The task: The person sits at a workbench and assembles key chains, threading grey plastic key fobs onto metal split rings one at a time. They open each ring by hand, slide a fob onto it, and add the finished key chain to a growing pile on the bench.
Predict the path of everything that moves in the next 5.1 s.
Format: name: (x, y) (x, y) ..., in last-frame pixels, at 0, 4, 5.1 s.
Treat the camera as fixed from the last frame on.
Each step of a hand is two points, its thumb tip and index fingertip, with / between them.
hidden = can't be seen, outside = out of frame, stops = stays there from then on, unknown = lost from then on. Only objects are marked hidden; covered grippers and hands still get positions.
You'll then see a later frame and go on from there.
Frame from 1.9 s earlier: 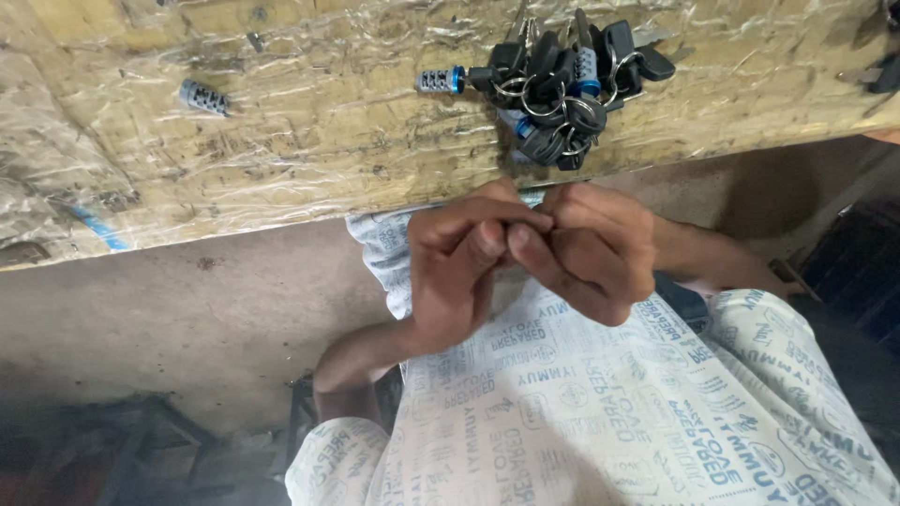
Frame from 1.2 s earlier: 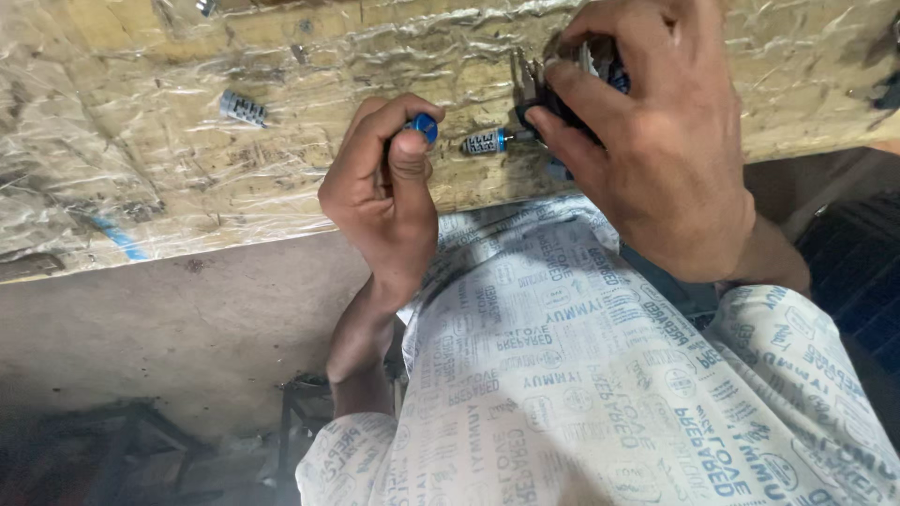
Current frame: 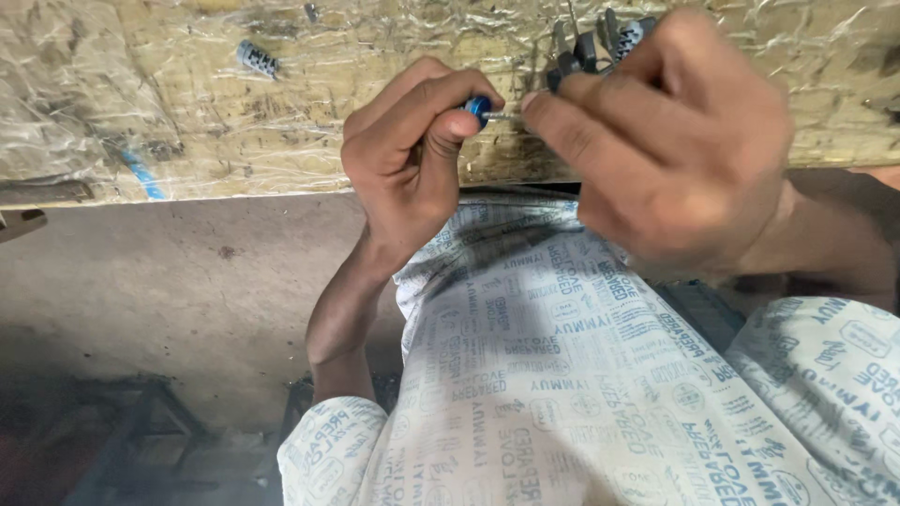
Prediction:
bunch of black-headed keys on rings: (588, 59) (592, 87) (592, 87)
left hand: (478, 121)/(492, 90) (471, 49)/(480, 35) (513, 108)/(515, 112)
right hand: (586, 126)/(548, 97) outside (527, 5)/outside

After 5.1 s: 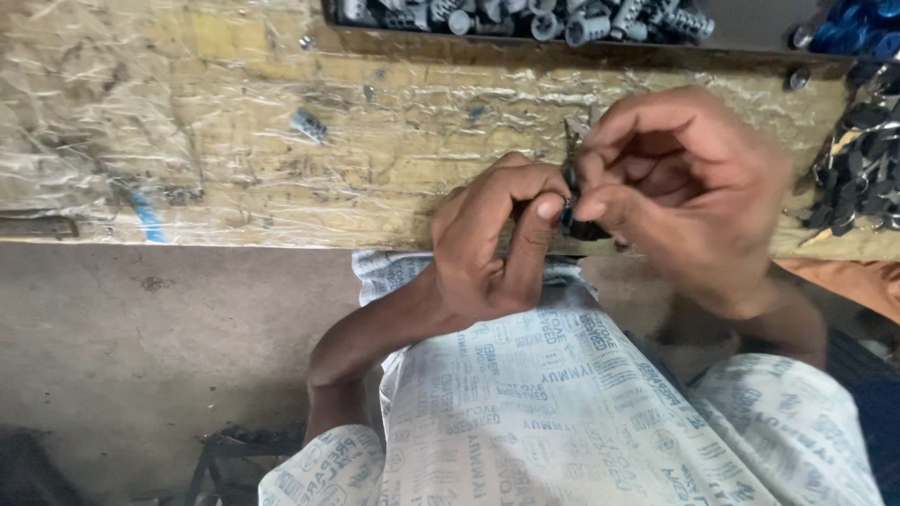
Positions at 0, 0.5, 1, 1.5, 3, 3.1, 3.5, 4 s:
tiny metal shutter with spring: hidden hidden hidden (570, 223) (521, 163) (534, 172) (588, 213) hidden
left hand: (549, 190)/(549, 193) (483, 146)/(485, 148) (479, 148)/(494, 152) (545, 220)/(563, 218) (512, 151)/(526, 159) (509, 152)/(527, 169) (574, 202)/(576, 226) (570, 211)/(558, 219)

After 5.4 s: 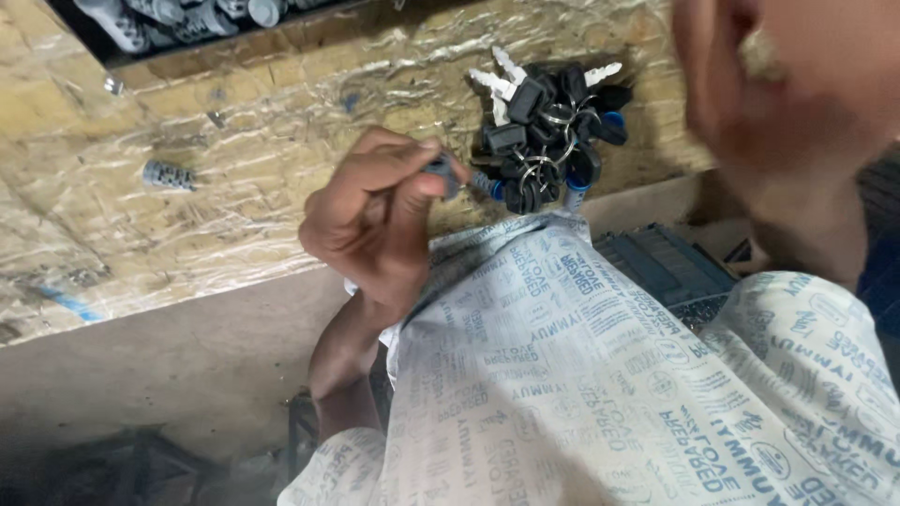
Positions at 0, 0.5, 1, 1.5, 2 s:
bunch of black-headed keys on rings: (546, 135) (546, 135) (546, 135) (548, 142) (535, 164)
grey plastic lock cylinder: (442, 174) (533, 286) (434, 250) (398, 164) (442, 182)
small blue cap: hidden (539, 290) (437, 246) (401, 160) (450, 179)
left hand: (438, 166)/(433, 151) (536, 289)/(522, 256) (444, 247)/(453, 218) (408, 174)/(412, 144) (455, 209)/(458, 148)
right hand: (649, 48)/(661, 25) (537, 307)/(537, 266) (512, 240)/(503, 228) (561, 155)/(594, 120) (534, 183)/(582, 126)

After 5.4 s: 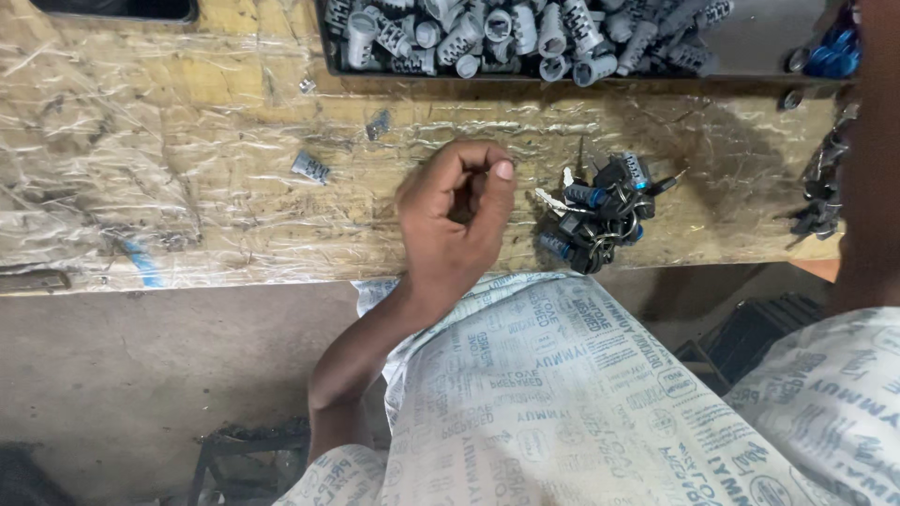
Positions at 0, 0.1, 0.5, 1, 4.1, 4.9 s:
tiny metal shutter with spring: hidden hidden (623, 244) (617, 240) hidden (608, 261)
left hand: (512, 163)/(510, 169) (510, 167)/(515, 177) (607, 241)/(609, 248) (602, 237)/(601, 238) (501, 175)/(512, 170) (582, 252)/(600, 255)

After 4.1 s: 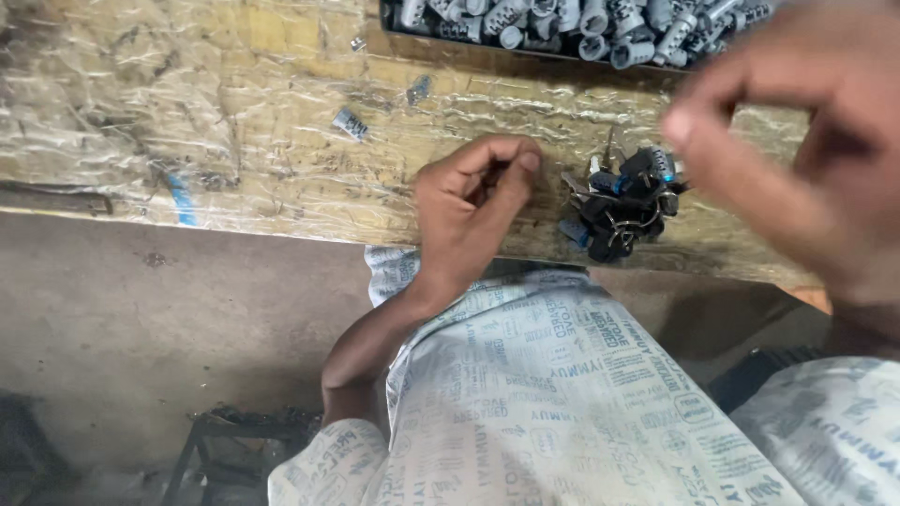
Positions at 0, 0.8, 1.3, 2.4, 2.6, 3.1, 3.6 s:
grey plastic lock cylinder: hidden hidden hidden hidden (686, 248) (651, 258) (647, 249)
tiny metal shutter with spring: hidden (628, 250) (605, 213) (587, 182) (667, 248) (643, 248) hidden
left hand: (529, 161)/(540, 158) (602, 240)/(619, 246) (594, 220)/(601, 214) (574, 180)/(593, 191) (649, 234)/(660, 256) (632, 241)/(628, 248) (633, 238)/(622, 241)
right hand: (647, 66)/(675, 66) (621, 250)/(654, 260) (630, 228)/(634, 220) (806, 137)/(826, 132) (704, 258)/(725, 246) (653, 255)/(675, 234) (628, 255)/(667, 235)

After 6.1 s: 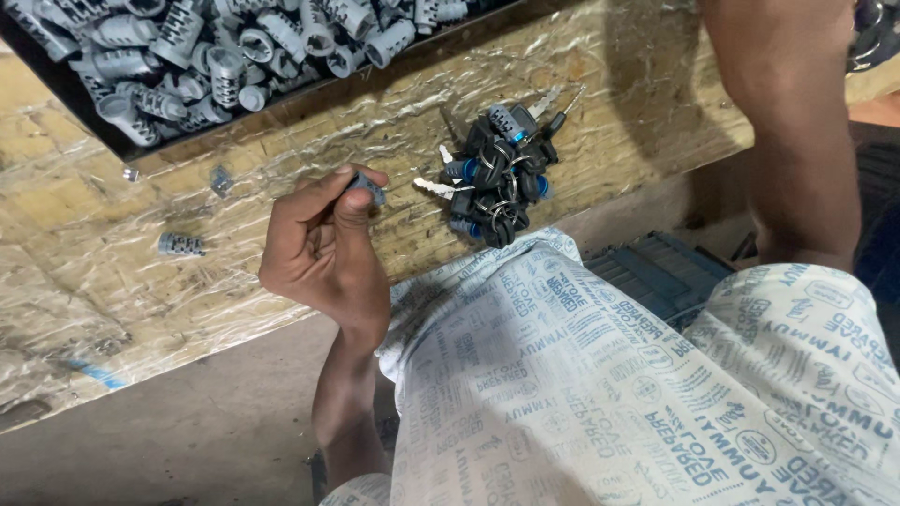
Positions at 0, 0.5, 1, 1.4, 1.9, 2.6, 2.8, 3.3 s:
grey plastic lock cylinder: (366, 188) (409, 209) (496, 253) (521, 258) (462, 260) (385, 263) (356, 263) (431, 221)
small blue cap: hidden hidden hidden (541, 250) (477, 254) (387, 260) (358, 259) (438, 218)
left hand: (361, 187)/(350, 178) (399, 214)/(389, 201) (494, 246)/(490, 237) (501, 262)/(505, 253) (491, 291)/(469, 288) (383, 269)/(389, 241) (349, 260)/(353, 236) (433, 246)/(439, 195)

